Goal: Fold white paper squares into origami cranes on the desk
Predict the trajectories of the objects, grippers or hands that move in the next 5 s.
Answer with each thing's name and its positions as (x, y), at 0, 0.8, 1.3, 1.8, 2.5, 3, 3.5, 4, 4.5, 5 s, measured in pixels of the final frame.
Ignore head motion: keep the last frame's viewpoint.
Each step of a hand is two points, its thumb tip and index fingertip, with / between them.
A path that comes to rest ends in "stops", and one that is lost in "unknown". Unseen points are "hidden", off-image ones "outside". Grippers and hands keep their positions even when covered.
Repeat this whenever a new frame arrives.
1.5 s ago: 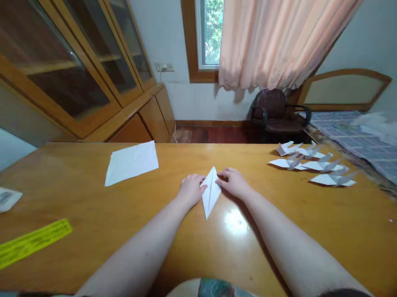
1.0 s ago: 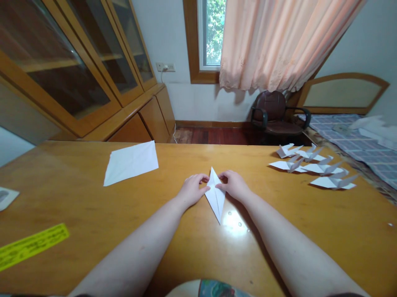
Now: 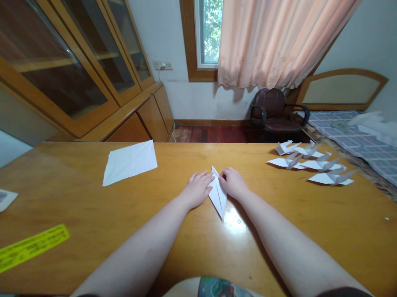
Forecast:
partly folded white origami paper: (218, 191) (224, 197) (223, 195) (222, 195) (223, 195) (222, 193) (222, 191) (223, 190) (222, 186) (217, 184)
left hand: (211, 188)/(216, 178) (209, 184)/(211, 178) (206, 183)/(206, 182) (205, 181)/(208, 176) (214, 200)/(212, 184) (215, 201)/(212, 184) (215, 200)/(211, 182) (215, 199)/(210, 181) (215, 196)/(207, 179) (214, 196)/(211, 179)
right hand: (221, 177)/(221, 180) (215, 184)/(215, 181) (216, 184)/(218, 184) (217, 182)/(218, 183) (216, 183)/(218, 183) (216, 203)/(214, 172) (217, 195)/(216, 170) (217, 187)/(220, 167) (224, 173)/(225, 166) (222, 176)/(218, 176)

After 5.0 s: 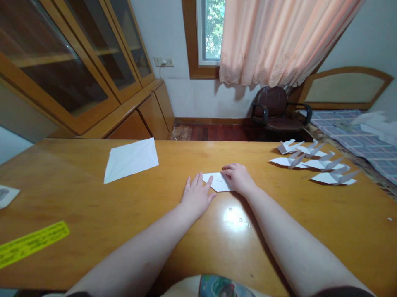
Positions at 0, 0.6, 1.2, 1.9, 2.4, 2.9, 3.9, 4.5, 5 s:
left hand: (215, 194)/(212, 177) (211, 189)/(212, 183) (211, 184)/(211, 186) (214, 182)/(212, 185) (212, 182)/(210, 184) stops
right hand: (224, 174)/(219, 174) (217, 184)/(210, 174) (218, 185)/(216, 186) (216, 181)/(216, 184) (218, 181)/(221, 183) stops

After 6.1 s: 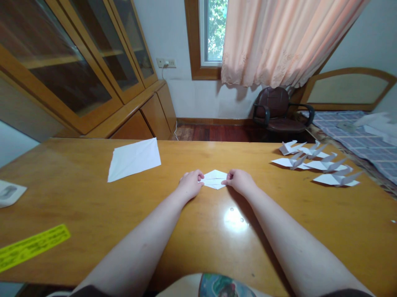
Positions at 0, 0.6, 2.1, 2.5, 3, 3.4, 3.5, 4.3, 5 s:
left hand: (201, 184)/(203, 179) (214, 191)/(215, 180) (210, 182)/(211, 183) (211, 183)/(211, 182) (213, 184)/(212, 186) (213, 184)/(213, 187) (213, 184)/(212, 187) (212, 184)/(212, 187) (199, 182)/(199, 185)
right hand: (223, 183)/(228, 182) (220, 183)/(216, 177) (217, 182)/(216, 182) (219, 180)/(220, 183) (215, 183)/(218, 186) (216, 184)/(218, 186) (217, 183)/(218, 186) (215, 185)/(217, 186) (216, 182)/(218, 184)

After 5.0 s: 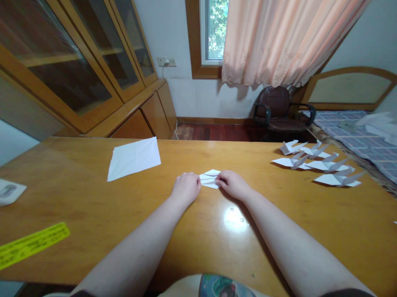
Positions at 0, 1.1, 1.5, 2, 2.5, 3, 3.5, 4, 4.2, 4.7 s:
left hand: (199, 181)/(199, 185) (211, 181)/(209, 183) (211, 181)/(209, 183) (212, 182)/(214, 177) (210, 183)/(213, 182) (211, 181)/(211, 182) (211, 181)/(210, 183) (213, 186)/(215, 187) (215, 189)/(216, 187) (216, 191)/(216, 187)

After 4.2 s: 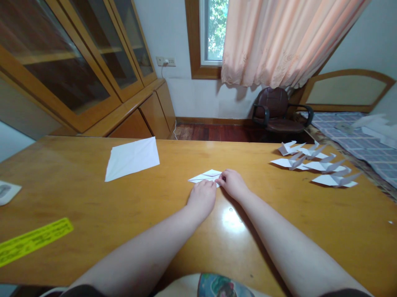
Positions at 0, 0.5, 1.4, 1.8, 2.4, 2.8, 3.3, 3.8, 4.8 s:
partly folded white origami paper: (212, 177) (212, 178) (212, 178) (210, 179) (209, 181) (212, 184) (214, 186) (214, 183) (213, 177)
left hand: (213, 189)/(215, 187) (215, 191)/(215, 187) (210, 193)/(206, 192) (206, 183)/(204, 181) (207, 184)/(206, 172) (212, 186)/(210, 176) (209, 179)/(210, 183) (210, 182)/(210, 178) (208, 183)/(213, 177)
right hand: (217, 180)/(220, 182) (217, 181)/(221, 182) (222, 181)/(226, 180) (217, 181)/(211, 180) (214, 186)/(215, 178) (217, 181)/(215, 174) (217, 177)/(217, 181) stops

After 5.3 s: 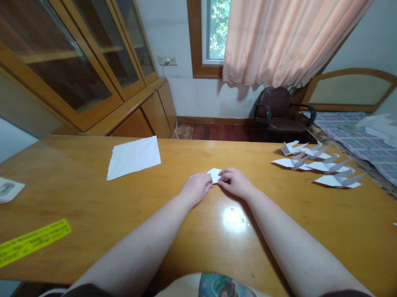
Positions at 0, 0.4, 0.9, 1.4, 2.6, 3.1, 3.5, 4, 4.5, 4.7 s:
left hand: (211, 186)/(213, 184) (212, 181)/(210, 184) (211, 181)/(210, 183) (210, 181)/(210, 184) (210, 182)/(210, 184) (225, 204)/(223, 192) (232, 209)/(219, 185) (232, 210)/(221, 185) (227, 205)/(217, 184) (224, 200)/(217, 183)

